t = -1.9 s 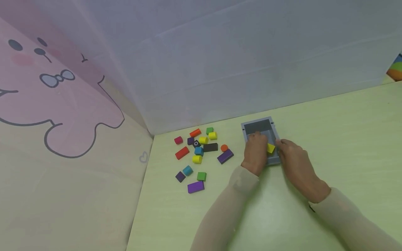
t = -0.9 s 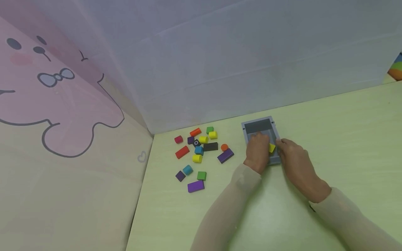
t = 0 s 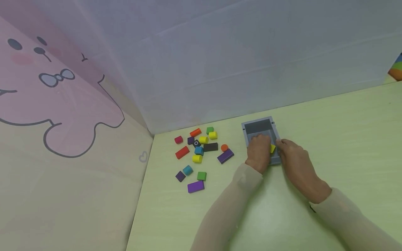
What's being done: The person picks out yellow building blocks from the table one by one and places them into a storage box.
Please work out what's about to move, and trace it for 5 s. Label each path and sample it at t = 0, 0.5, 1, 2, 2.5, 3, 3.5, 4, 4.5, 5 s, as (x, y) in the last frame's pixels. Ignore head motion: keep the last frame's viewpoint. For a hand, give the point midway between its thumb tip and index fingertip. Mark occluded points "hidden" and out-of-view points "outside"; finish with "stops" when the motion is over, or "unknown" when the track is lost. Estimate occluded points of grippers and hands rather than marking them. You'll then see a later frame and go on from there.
yellow cylinder block: (197, 159) (197, 159) (197, 159) (197, 159) (197, 159) (197, 159) (199, 157) (197, 157) (200, 154) (207, 150)
left hand: (265, 146) (265, 145) (262, 139) (213, 143) (203, 149) (199, 154) (199, 155) (198, 156) (199, 153) (207, 149)

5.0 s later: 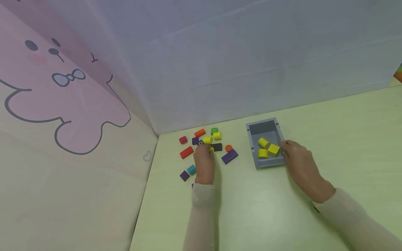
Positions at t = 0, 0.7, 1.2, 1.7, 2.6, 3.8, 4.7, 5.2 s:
yellow cylinder block: (212, 149) (222, 144) (228, 139) (235, 136) (255, 130) (273, 133) hidden hidden
left hand: (211, 149) (222, 144) (228, 139) (234, 135) (255, 132) (272, 134) (272, 140) (272, 142)

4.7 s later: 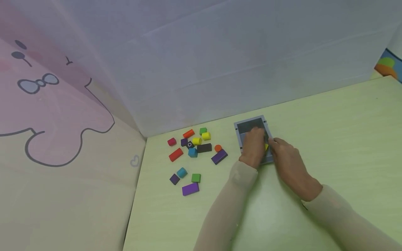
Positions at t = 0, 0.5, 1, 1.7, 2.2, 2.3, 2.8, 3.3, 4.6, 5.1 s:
yellow cylinder block: (206, 136) (206, 136) (206, 136) (206, 136) hidden hidden hidden hidden (213, 134) (221, 129)
left hand: (262, 138) (261, 140) (256, 133) (230, 127) (214, 130) (213, 131) (210, 134) (208, 137) (213, 134) (220, 129)

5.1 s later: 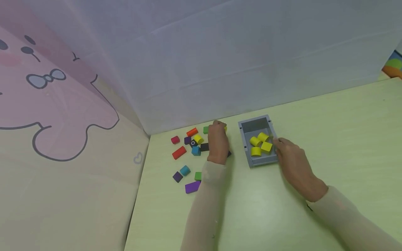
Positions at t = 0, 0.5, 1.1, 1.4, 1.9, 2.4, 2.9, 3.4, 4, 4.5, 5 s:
yellow cylinder block: (225, 128) (236, 125) (249, 124) (254, 126) hidden hidden hidden hidden hidden hidden (253, 134)
left hand: (224, 128) (234, 125) (246, 124) (251, 126) (256, 131) (258, 134) (258, 134) (258, 135) (259, 136) (258, 132) (243, 128)

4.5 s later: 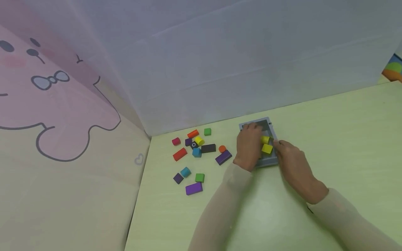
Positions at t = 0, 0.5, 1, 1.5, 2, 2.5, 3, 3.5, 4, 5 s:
yellow cylinder block: (199, 141) (199, 141) (199, 141) (199, 141) hidden hidden hidden hidden (205, 139) (214, 134)
left hand: (259, 134) (244, 129) (230, 127) (215, 131) (205, 135) (202, 138) (200, 141) (200, 139) (203, 137) (210, 134)

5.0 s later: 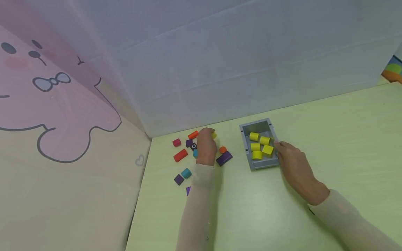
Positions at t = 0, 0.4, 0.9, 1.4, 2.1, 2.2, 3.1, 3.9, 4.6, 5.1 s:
yellow cylinder block: (214, 135) (220, 133) (228, 132) (236, 129) (246, 129) (248, 129) (262, 129) (267, 131) (268, 135) hidden
left hand: (211, 135) (216, 133) (224, 131) (232, 129) (242, 128) (244, 128) (258, 130) (262, 132) (263, 135) (263, 135)

